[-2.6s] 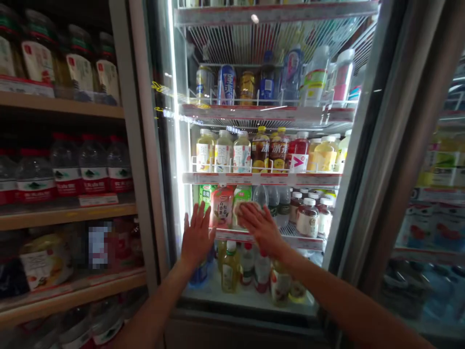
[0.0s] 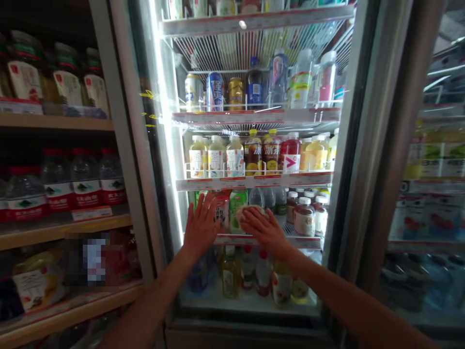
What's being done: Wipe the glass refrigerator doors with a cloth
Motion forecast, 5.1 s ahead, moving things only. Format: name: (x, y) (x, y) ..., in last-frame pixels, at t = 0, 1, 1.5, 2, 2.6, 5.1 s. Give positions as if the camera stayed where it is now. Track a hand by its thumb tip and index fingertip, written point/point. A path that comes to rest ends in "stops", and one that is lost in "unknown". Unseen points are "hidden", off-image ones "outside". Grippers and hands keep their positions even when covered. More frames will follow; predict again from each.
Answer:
small pale cleaning cloth: (248, 215) (316, 192) (338, 191) (337, 181) (287, 192) (295, 162)
left hand: (219, 218)/(217, 198) (262, 217)/(265, 196) (264, 214)/(267, 193) (253, 211)/(253, 192) (245, 208)/(240, 188) (236, 216)/(225, 187)
right hand: (254, 225)/(242, 217) (314, 212)/(307, 198) (329, 212)/(334, 194) (318, 200)/(325, 180) (291, 206)/(284, 190) (284, 188)/(279, 170)

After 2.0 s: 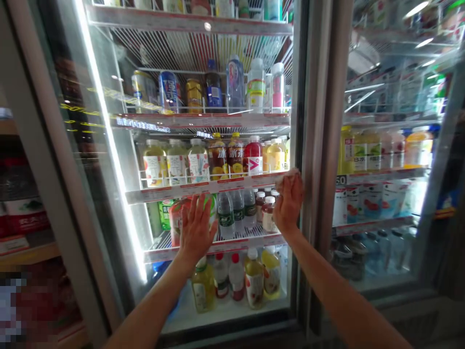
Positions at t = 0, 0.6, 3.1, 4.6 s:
small pale cleaning cloth: (289, 181) (247, 195) (251, 166) (178, 180)
left hand: (215, 219)/(211, 199) (207, 216)/(197, 197) (180, 231)/(168, 200) (188, 183)/(178, 167)
right hand: (275, 200)/(279, 182) (252, 208)/(243, 194) (244, 192)/(237, 175) (260, 184)/(260, 165)

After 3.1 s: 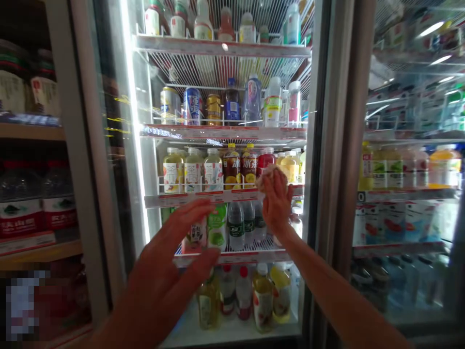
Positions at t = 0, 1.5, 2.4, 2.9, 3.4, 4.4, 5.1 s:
small pale cleaning cloth: (269, 177) (198, 188) (189, 189) (206, 188) (178, 186) (167, 177) (247, 171)
left hand: (205, 240)/(194, 208) (208, 191)/(199, 175) (199, 197)/(195, 180) (210, 197)/(210, 181) (185, 193)/(184, 177) (183, 185)/(179, 167) (246, 182)/(251, 164)
right hand: (260, 203)/(255, 186) (277, 195)/(278, 177) (279, 198)/(278, 180) (279, 196)/(277, 179) (278, 197)/(277, 179) (278, 180)/(281, 162) (280, 171)/(283, 151)

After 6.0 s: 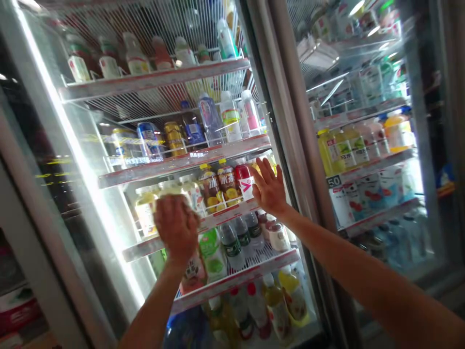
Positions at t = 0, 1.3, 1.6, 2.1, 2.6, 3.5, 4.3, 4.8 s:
small pale cleaning cloth: (174, 207) (106, 223) (202, 210) (153, 210) (140, 210) (152, 185) (213, 184) (207, 208)
left hand: (193, 218)/(181, 198) (138, 216)/(120, 201) (206, 222)/(205, 204) (169, 215)/(162, 198) (160, 210)/(148, 194) (170, 188)/(163, 170) (216, 200)/(215, 182) (210, 225)/(213, 208)
right hand: (255, 184)/(249, 168) (255, 186)/(250, 167) (253, 187)/(246, 169) (248, 189)/(240, 172) stops

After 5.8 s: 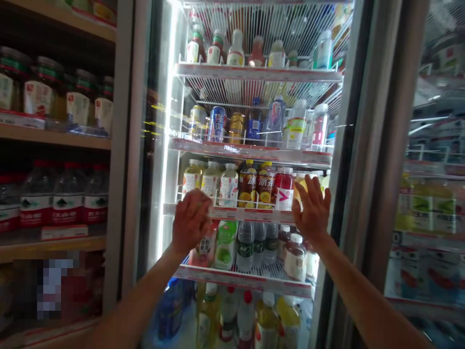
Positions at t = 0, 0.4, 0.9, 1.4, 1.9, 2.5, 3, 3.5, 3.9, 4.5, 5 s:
small pale cleaning cloth: (198, 204) (214, 206) (200, 207) (179, 198) (182, 186) (252, 205) (248, 208) (232, 189) (246, 188) (206, 155) (233, 146)
left hand: (209, 218)/(210, 201) (214, 220)/(219, 203) (209, 220)/(209, 203) (200, 210)/(196, 192) (206, 199)/(202, 179) (245, 218)/(254, 202) (244, 221)/(254, 206) (236, 203)/(242, 186) (244, 201)/(253, 185) (228, 166)/(223, 146) (247, 164)/(249, 145)

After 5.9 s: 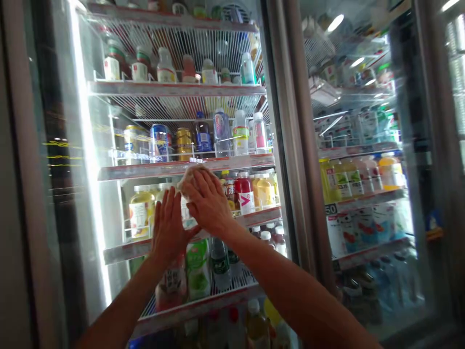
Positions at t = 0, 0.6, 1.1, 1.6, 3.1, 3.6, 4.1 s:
small pale cleaning cloth: (193, 179) (221, 186) (274, 197) (280, 205) (275, 280) (250, 259) (241, 229)
left hand: (201, 217)/(180, 191) (196, 223)/(179, 200) (195, 230)/(181, 211) (193, 237)/(182, 218) (203, 281)/(199, 263) (204, 287)/(200, 269) unknown
right hand: (188, 200)/(183, 183) (232, 196)/(225, 183) (262, 212)/(259, 194) (266, 221)/(266, 203) (283, 283)/(266, 274) (253, 272)/(241, 264) (247, 255)/(235, 246)

